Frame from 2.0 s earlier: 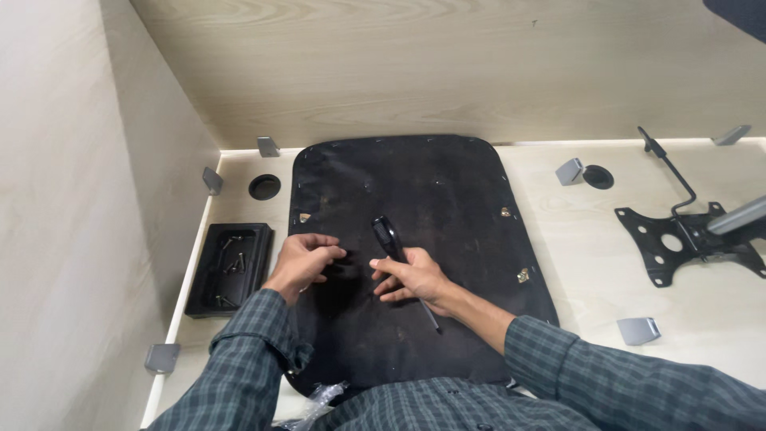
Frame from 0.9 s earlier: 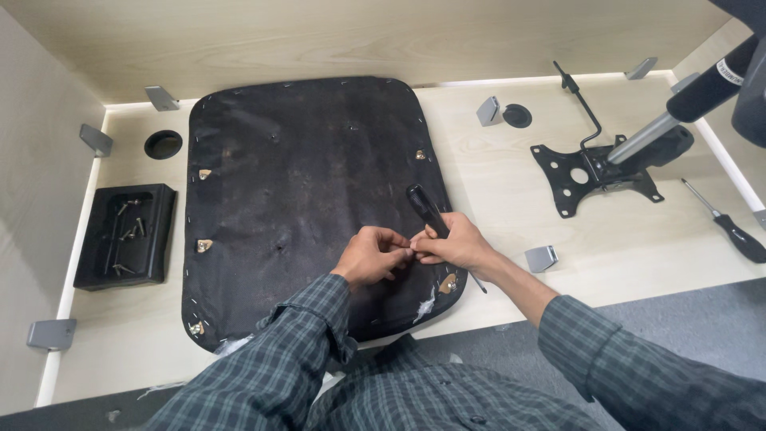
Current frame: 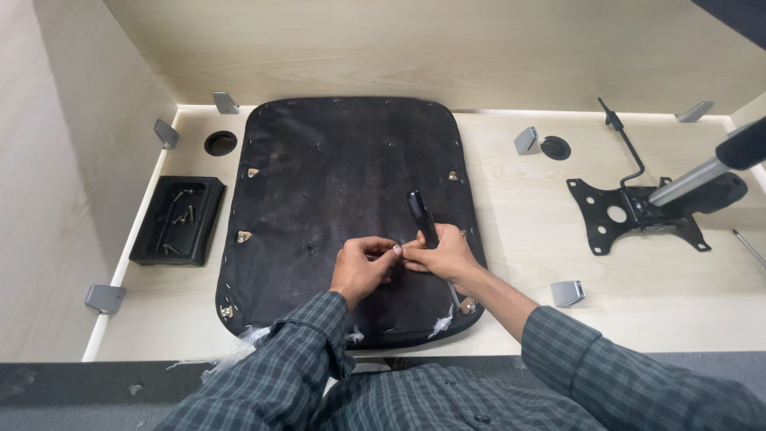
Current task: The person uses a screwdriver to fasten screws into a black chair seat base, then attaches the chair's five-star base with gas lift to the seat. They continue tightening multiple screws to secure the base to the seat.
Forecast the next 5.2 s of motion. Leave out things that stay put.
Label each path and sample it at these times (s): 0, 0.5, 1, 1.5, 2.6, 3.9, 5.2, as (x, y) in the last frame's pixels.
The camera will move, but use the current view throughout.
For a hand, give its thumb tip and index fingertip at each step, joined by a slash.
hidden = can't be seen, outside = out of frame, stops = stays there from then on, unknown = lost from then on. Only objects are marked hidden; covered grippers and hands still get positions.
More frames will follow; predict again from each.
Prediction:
black-handled screwdriver: (429, 235) (367, 217) (256, 207) (238, 207) (460, 190) (505, 196) (497, 168)
five-star chair base with gas lift and mounting plate: (742, 147) (742, 147) (742, 147) (742, 147) (742, 147) (537, 97) (503, 83)
small metal screw: (399, 248) (331, 233) (227, 215) (144, 224) hidden hidden hidden
left hand: (399, 249)/(397, 248) (329, 231)/(330, 231) (225, 214)/(224, 211) (147, 225)/(139, 223) (356, 181)/(354, 176) (457, 197)/(448, 173) (486, 165)/(471, 139)
right hand: (404, 249)/(420, 244) (349, 233)/(355, 228) (246, 230)/(246, 219) (231, 230)/(228, 222) (442, 187)/(448, 178) (494, 148)/(483, 164) (467, 122)/(476, 111)

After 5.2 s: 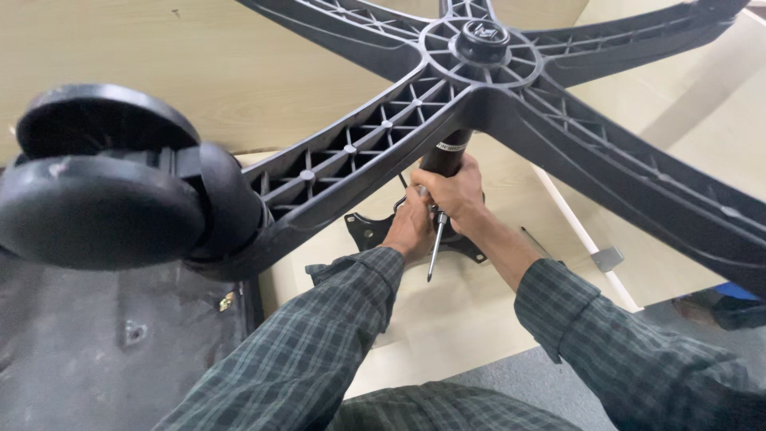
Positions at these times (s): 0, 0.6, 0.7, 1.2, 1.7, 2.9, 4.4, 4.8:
black-handled screwdriver: (442, 220) (435, 223) (434, 223) (412, 228) (397, 215) (374, 195) (395, 172) (386, 165)
five-star chair base with gas lift and mounting plate: (448, 150) (443, 148) (440, 148) (410, 155) (385, 153) (364, 147) (376, 147) (368, 143)
left hand: (430, 216)/(417, 192) (419, 222)/(410, 205) (418, 221)/(409, 205) (390, 229)/(378, 212) (370, 223)/(351, 202) (351, 206)/(339, 185) (380, 194)/(369, 183) (377, 181)/(369, 187)
right hand: (415, 178)/(423, 169) (409, 181)/(418, 178) (405, 180)/(416, 179) (377, 188)/(387, 179) (353, 185)/(376, 158) (338, 124)/(361, 96) (358, 116)/(360, 116) (359, 120)/(355, 121)

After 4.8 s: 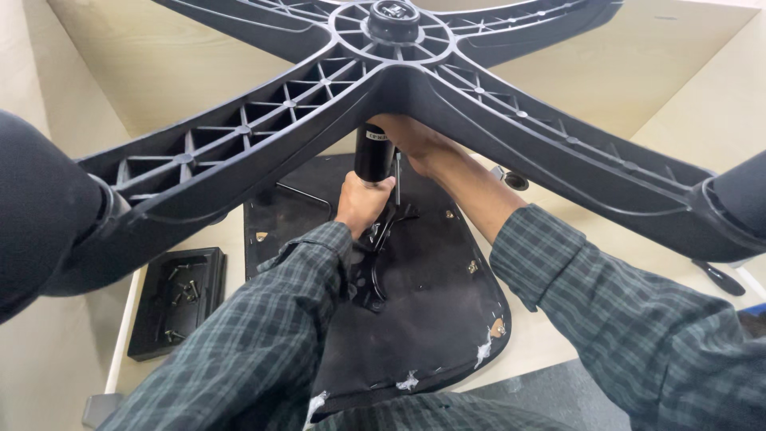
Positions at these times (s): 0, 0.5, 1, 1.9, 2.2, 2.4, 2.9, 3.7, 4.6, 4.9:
black-handled screwdriver: (399, 162) (389, 157) (386, 156) (434, 279) (457, 308) (443, 312) (447, 304) (394, 215) (387, 204) (442, 242)
five-star chair base with gas lift and mounting plate: (376, 138) (373, 143) (368, 145) (367, 143) (365, 141) (361, 143) (356, 145) (366, 139) (372, 138) (383, 150)
left hand: (393, 180)/(386, 188) (373, 176)/(369, 181) (371, 176)/(367, 181) (303, 275)/(297, 265) (310, 287)/(303, 272) (311, 289)/(308, 274) (306, 294)/(306, 281) (335, 275)/(318, 273) (349, 300)/(328, 280) (352, 303)/(331, 282)
right hand: (366, 119)/(363, 121) (378, 121)/(370, 120) (365, 122)/(360, 122) (387, 259)/(385, 238) (391, 268)/(390, 250) (390, 268)/(392, 259) (389, 267)/(390, 260) (392, 134)/(354, 168) (373, 120)/(349, 153) (382, 231)/(375, 224)

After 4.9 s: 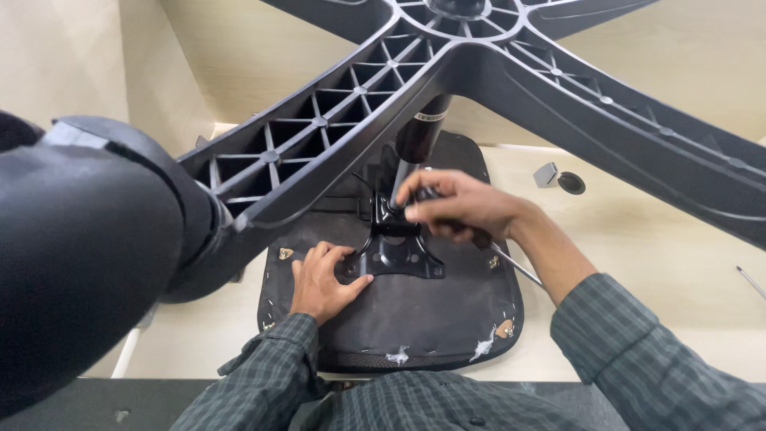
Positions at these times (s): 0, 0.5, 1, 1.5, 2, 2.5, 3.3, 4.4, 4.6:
black-handled screwdriver: (476, 236) (444, 241) (438, 240) (438, 239) (437, 238) (437, 236) (436, 239) (399, 207) (400, 196)
five-star chair base with gas lift and mounting plate: (425, 121) (425, 123) (424, 124) (426, 125) (423, 124) (422, 124) (420, 120) (442, 136) (444, 129)
left hand: (369, 281)/(350, 256) (365, 274)/(345, 257) (364, 274)/(344, 255) (364, 275)/(341, 254) (362, 274)/(342, 253) (363, 274)/(344, 253) (361, 273)/(347, 248) (347, 266)/(341, 253) (342, 268)/(339, 255)
right hand: (412, 215)/(405, 205) (431, 252)/(433, 247) (421, 250)/(426, 247) (422, 250)/(427, 247) (421, 248)/(426, 248) (423, 248)/(427, 250) (424, 250)/(430, 252) (476, 100)/(405, 165) (463, 100)/(404, 159)

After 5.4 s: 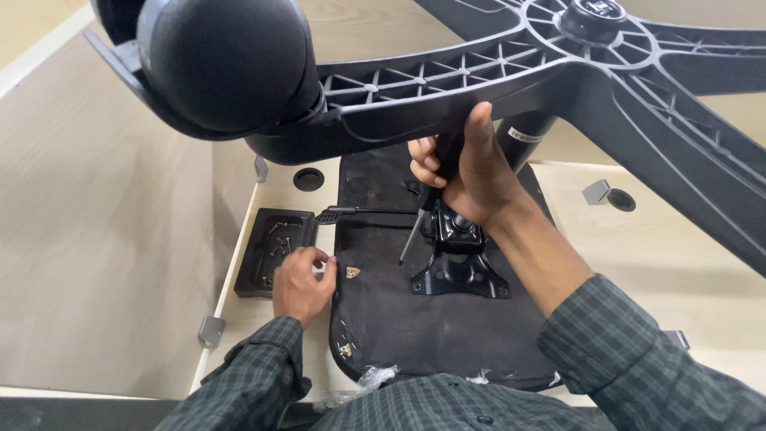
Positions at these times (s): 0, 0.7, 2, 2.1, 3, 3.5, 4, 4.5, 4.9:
black-handled screwdriver: (430, 195) (455, 212) (441, 228) (441, 228) (430, 226) (431, 225) (427, 216) (434, 223) (424, 224)
small metal screw: hidden (270, 246) (415, 268) (416, 270) stops
left hand: (328, 262)/(323, 263) (266, 256)/(266, 250) (411, 274)/(413, 267) (412, 274)/(414, 266) (416, 271)/(413, 263) stops
right hand: (493, 111)/(435, 150) (453, 151)/(442, 174) (448, 201)/(452, 199) (445, 203)/(450, 201) (427, 212)/(425, 201) (425, 210)/(424, 174) (412, 211)/(414, 183) (417, 213)/(410, 191) (424, 208)/(407, 190)

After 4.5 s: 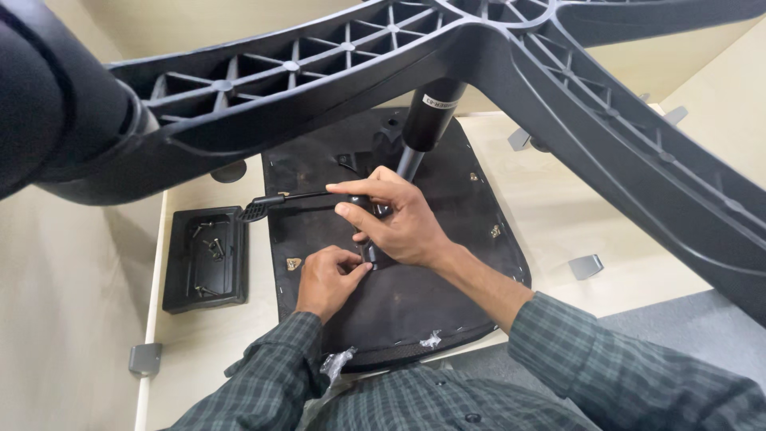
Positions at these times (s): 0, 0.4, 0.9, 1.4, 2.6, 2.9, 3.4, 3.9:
black-handled screwdriver: (364, 220) (354, 224) (345, 213) (351, 208) (340, 220) (346, 217) (363, 209) (357, 213)
right hand: (344, 213)/(332, 189) (350, 207)/(327, 189) (346, 204)/(322, 193) (342, 203)/(324, 176) (328, 224)/(315, 196) (323, 218)/(313, 192) (336, 204)/(332, 178) (335, 215)/(326, 190)

